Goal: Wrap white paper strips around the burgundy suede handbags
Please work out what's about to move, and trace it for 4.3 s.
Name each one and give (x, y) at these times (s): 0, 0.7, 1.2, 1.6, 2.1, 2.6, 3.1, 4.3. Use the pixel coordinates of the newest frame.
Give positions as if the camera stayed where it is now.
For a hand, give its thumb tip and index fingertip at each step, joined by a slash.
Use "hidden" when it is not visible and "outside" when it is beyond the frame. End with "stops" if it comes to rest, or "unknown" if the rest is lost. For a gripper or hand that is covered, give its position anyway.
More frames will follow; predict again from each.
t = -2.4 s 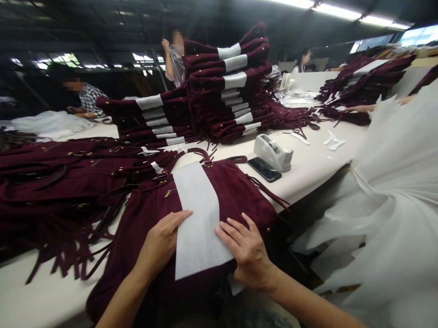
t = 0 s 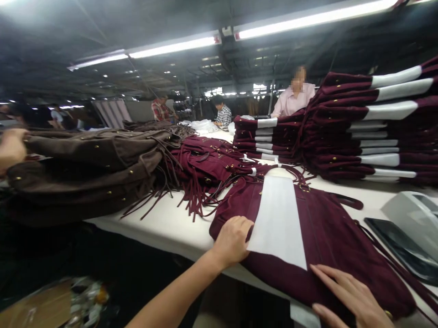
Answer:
burgundy suede handbag: (301, 241) (297, 240) (301, 229) (291, 224) (288, 219) (280, 221) (286, 233) (275, 227)
white paper strip: (279, 221) (279, 222) (286, 205) (284, 208) (292, 200) (301, 214) (302, 209) (314, 223)
left hand: (256, 244)/(257, 231) (254, 273)/(249, 247) (258, 228)/(253, 226) (253, 229)/(253, 227) (259, 220)/(257, 220) (272, 250)/(270, 241) (251, 222)/(245, 225) (256, 231)/(257, 229)

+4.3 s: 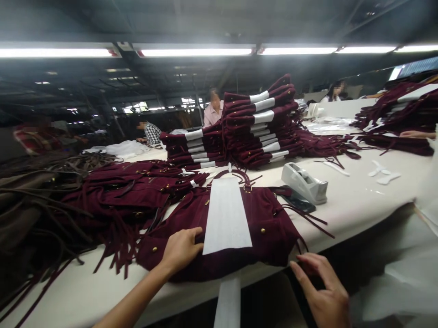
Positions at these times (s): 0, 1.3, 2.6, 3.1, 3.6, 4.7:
burgundy suede handbag: (219, 230) (226, 233) (232, 226) (228, 228) (228, 233) (219, 217)
left hand: (203, 243)/(204, 241) (203, 248)/(208, 249) (163, 270)/(177, 255) (159, 265)/(172, 256) (172, 262)/(177, 259) (206, 250)/(224, 246)
right hand: (297, 264)/(299, 255) (251, 262)/(254, 235) (278, 254)/(256, 245) unknown

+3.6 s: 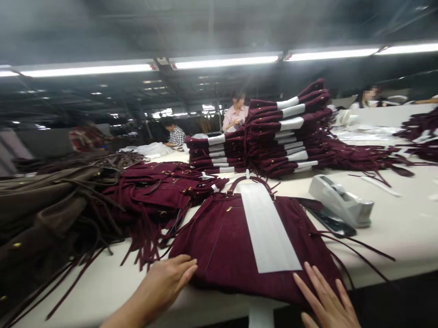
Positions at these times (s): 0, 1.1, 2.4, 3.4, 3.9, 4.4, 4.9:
burgundy suede handbag: (252, 246) (242, 227) (235, 230) (245, 227) (233, 227) (237, 222) (235, 228)
left hand: (195, 269)/(198, 265) (228, 261)/(247, 261) (253, 268)/(259, 242) (252, 274)/(263, 251) (251, 263)/(257, 249) (248, 259)/(256, 247) (254, 262)/(259, 248)

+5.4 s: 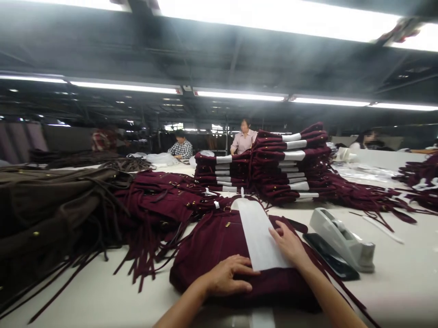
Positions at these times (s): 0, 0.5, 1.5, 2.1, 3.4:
burgundy suede handbag: (243, 257) (244, 257) (254, 257) stops
white paper strip: (260, 237) (239, 253) (237, 262) (231, 240) (251, 247)
left hand: (254, 296)/(261, 276) (239, 256)/(241, 255) (232, 245)/(230, 237) (227, 233)/(228, 227) (244, 250)/(247, 244)
right hand: (271, 230)/(274, 223) (252, 260)/(246, 252) outside/(268, 305) outside/(276, 313) outside

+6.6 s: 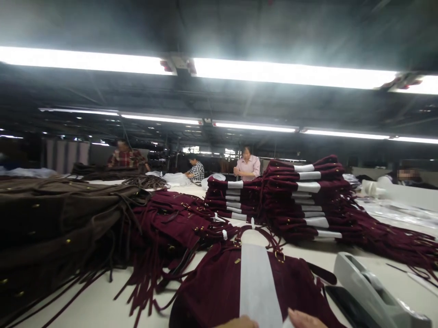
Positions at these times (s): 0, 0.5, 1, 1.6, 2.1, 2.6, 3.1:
white paper strip: hidden (263, 305) (265, 306) (271, 298) (258, 297) (274, 316) (270, 290)

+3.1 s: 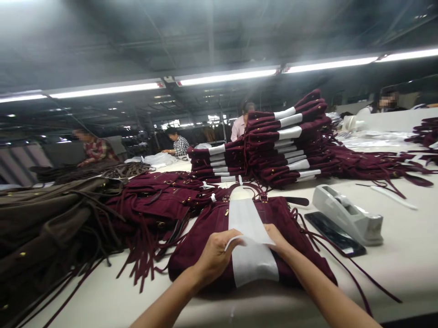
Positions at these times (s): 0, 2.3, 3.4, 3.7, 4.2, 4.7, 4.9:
white paper strip: (249, 237) (247, 244) (253, 251) (251, 251) (251, 243) (246, 251) (252, 255)
left hand: (241, 238)/(246, 246) (232, 273)/(238, 272) (241, 262)/(238, 268) (245, 266)/(248, 266) (246, 247)/(240, 260) unknown

